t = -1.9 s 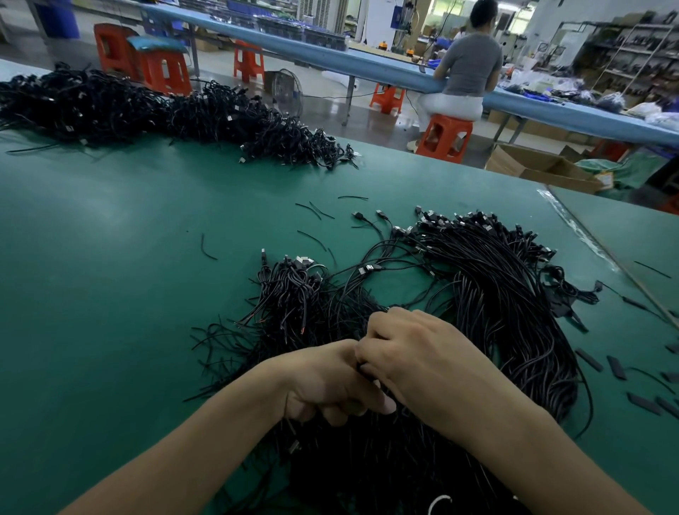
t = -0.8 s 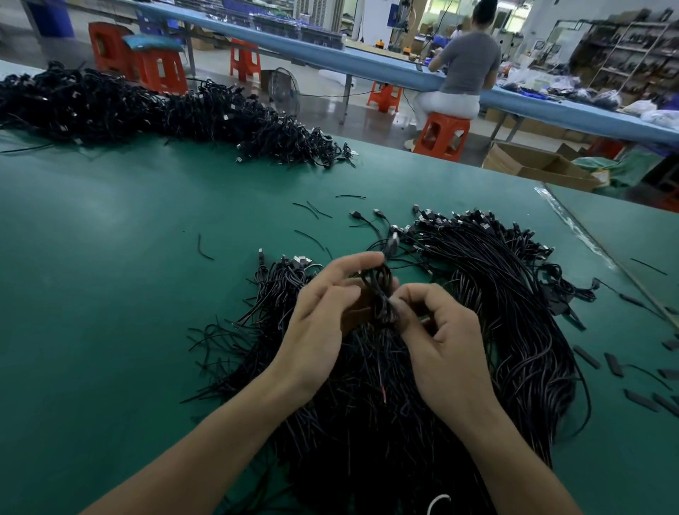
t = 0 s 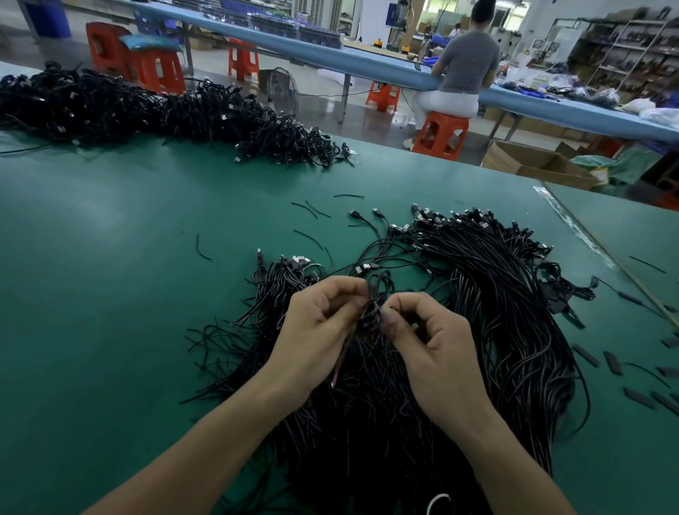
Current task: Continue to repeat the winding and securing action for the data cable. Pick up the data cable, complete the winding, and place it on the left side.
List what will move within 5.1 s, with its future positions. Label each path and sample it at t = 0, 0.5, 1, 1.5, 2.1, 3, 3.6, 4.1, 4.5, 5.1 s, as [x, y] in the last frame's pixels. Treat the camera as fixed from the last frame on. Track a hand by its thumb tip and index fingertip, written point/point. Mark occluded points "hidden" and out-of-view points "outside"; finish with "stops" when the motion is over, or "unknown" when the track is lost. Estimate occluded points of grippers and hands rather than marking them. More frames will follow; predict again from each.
black USB data cable: [371, 308] [385, 302] [383, 292] [309, 258] [287, 273] hidden hidden hidden hidden hidden
black USB data cable: hidden hidden hidden hidden hidden [343, 288] [358, 285] [387, 279] [382, 322] [374, 337]
left hand: [365, 302]/[377, 292] [390, 321]/[359, 306] [378, 299]/[381, 290] [321, 271]/[309, 252] [294, 272]/[280, 256] [364, 257]/[382, 264] [337, 230]/[330, 255] [374, 279]/[372, 288] [408, 274]/[406, 342] [393, 295]/[399, 353]
right hand: [378, 310]/[374, 319] [389, 301]/[385, 304] [378, 312]/[369, 313] [420, 329]/[423, 333] [426, 321]/[429, 329] [272, 333]/[319, 366] [458, 315]/[454, 310] [423, 275]/[411, 309] [402, 299]/[397, 316] [395, 297]/[396, 314]

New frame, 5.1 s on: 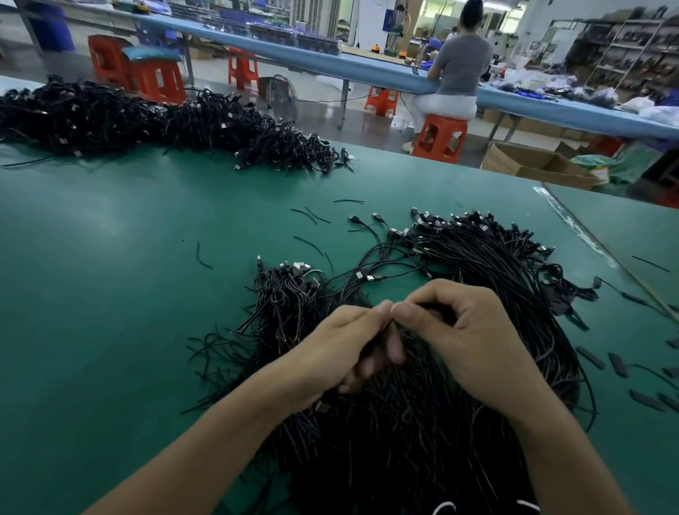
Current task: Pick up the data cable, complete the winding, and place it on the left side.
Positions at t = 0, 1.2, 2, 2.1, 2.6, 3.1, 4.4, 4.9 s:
black USB data cable: [373, 344] [340, 315] [342, 374] [349, 371] [368, 334] [323, 302] [344, 305] [365, 326]
left hand: [392, 302]/[399, 360] [336, 240]/[378, 251] [392, 310]/[356, 358] [396, 306]/[359, 358] [375, 276]/[388, 350] [320, 257]/[325, 311] [338, 260]/[392, 269] [369, 309]/[368, 347]
right hand: [393, 304]/[395, 320] [358, 332]/[366, 365] [388, 337]/[393, 332] [383, 335]/[391, 332] [370, 306]/[375, 300] [359, 375]/[373, 380] [361, 312]/[346, 305] [357, 334]/[348, 335]

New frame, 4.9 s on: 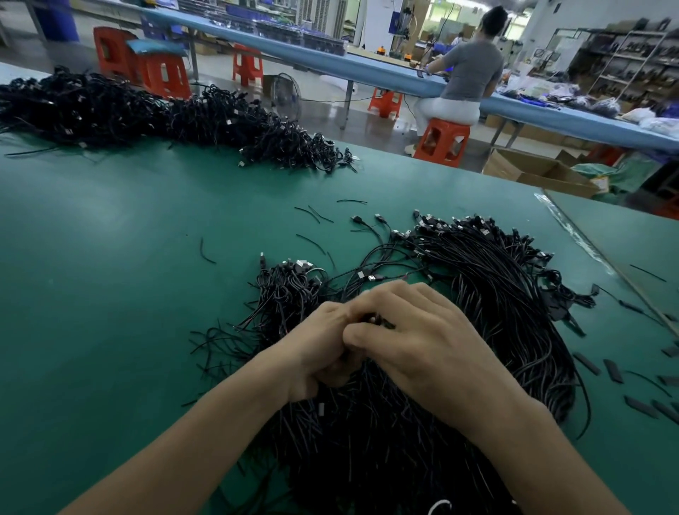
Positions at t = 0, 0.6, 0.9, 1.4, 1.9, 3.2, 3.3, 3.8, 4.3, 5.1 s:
black USB data cable: [369, 324] [364, 358] [357, 362] [366, 345] [383, 308] [396, 292] [407, 324] [378, 296] [373, 307] [385, 289]
left hand: [373, 307]/[371, 345] [384, 403]/[375, 378] [376, 393]/[368, 388] [385, 364]/[383, 362] [396, 307]/[413, 297] [377, 282]/[398, 289] [399, 311]/[401, 306] [404, 329]/[365, 307] [354, 275]/[376, 288] [381, 306]/[384, 283]
right hand: [361, 331]/[352, 333] [361, 344]/[363, 352] [357, 351]/[353, 359] [372, 332]/[373, 332] [397, 294]/[388, 289] [383, 301]/[372, 300] [389, 310]/[385, 312] [391, 298]/[391, 303] [370, 317]/[362, 312] [371, 318]/[359, 315]

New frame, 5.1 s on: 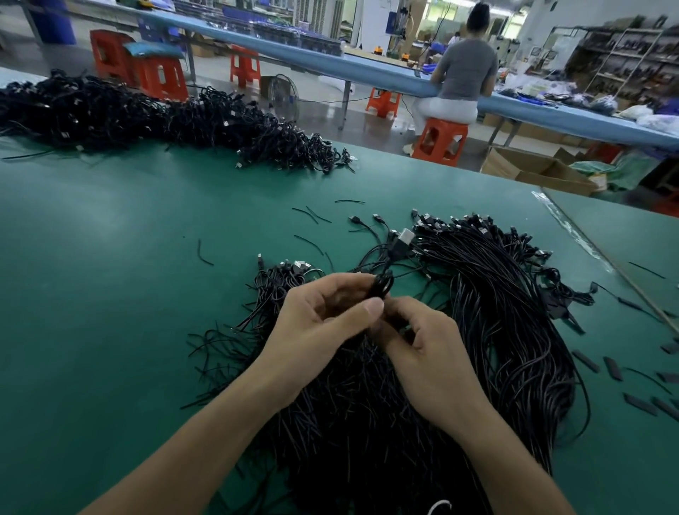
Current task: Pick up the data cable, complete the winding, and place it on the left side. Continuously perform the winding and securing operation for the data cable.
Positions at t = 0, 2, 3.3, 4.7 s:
black USB data cable: hidden [345, 293] [378, 330] [364, 307]
left hand: [378, 306]/[380, 283] [358, 267]/[373, 274] [415, 298]/[396, 362] [371, 268]/[389, 303]
right hand: [369, 319]/[356, 316] [331, 315]/[356, 361] [420, 284]/[407, 290] [374, 319]/[371, 335]

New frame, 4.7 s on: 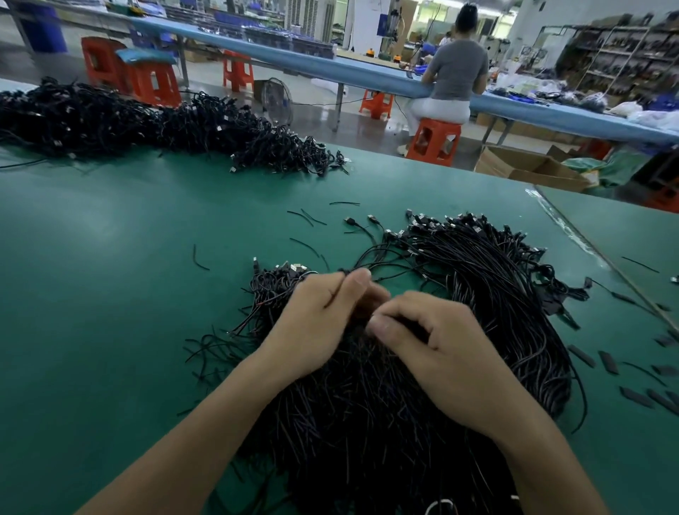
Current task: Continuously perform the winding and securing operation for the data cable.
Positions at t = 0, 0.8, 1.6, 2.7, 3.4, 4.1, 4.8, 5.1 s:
black USB data cable: [359, 308] [349, 314] [363, 332] [321, 297] [337, 297] [349, 334] [362, 359] [359, 364]
left hand: [365, 269]/[384, 303] [364, 273]/[383, 303] [376, 295]/[387, 334] [316, 255]/[334, 321] [329, 251]/[381, 257] [358, 312]/[360, 336] [382, 406]/[358, 378] [377, 403]/[365, 391]
right hand: [369, 319]/[366, 336] [359, 345]/[370, 368] [370, 311]/[384, 317] [381, 319]/[386, 325] [356, 307]/[351, 302] [342, 327]/[342, 327] [349, 354]/[345, 357] [345, 353]/[339, 360]

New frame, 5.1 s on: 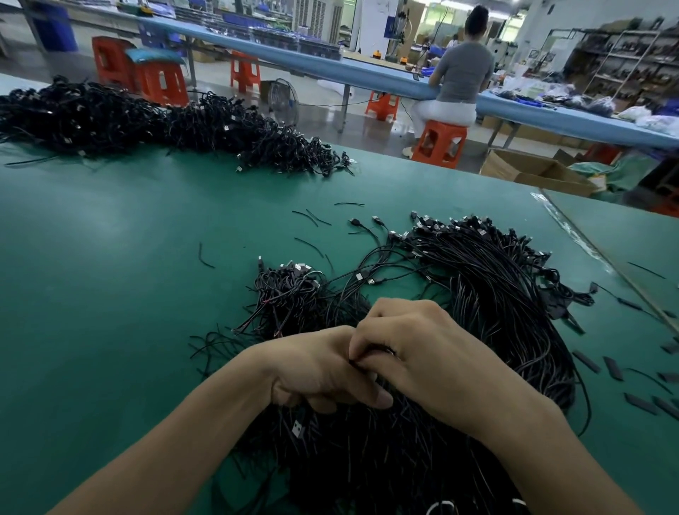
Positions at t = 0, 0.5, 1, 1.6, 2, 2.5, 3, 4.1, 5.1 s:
black USB data cable: [363, 363] [363, 352] [368, 327] [386, 279] [363, 295] [368, 292] [364, 315] [371, 290] [311, 284]
left hand: [380, 403]/[368, 391] [379, 387]/[377, 382] [390, 340]/[391, 331] [375, 288]/[384, 276] [351, 245]/[383, 239] [384, 314]/[358, 270] [350, 290]/[374, 267] [382, 317]/[380, 282] [326, 282]/[315, 284]
right hand: [349, 352]/[343, 359] [359, 339]/[358, 334] [372, 312]/[378, 321] [392, 288]/[389, 286] [357, 312]/[347, 301] [376, 297]/[376, 298] [376, 311]/[372, 315] [374, 315]/[363, 315] [460, 352]/[464, 357]

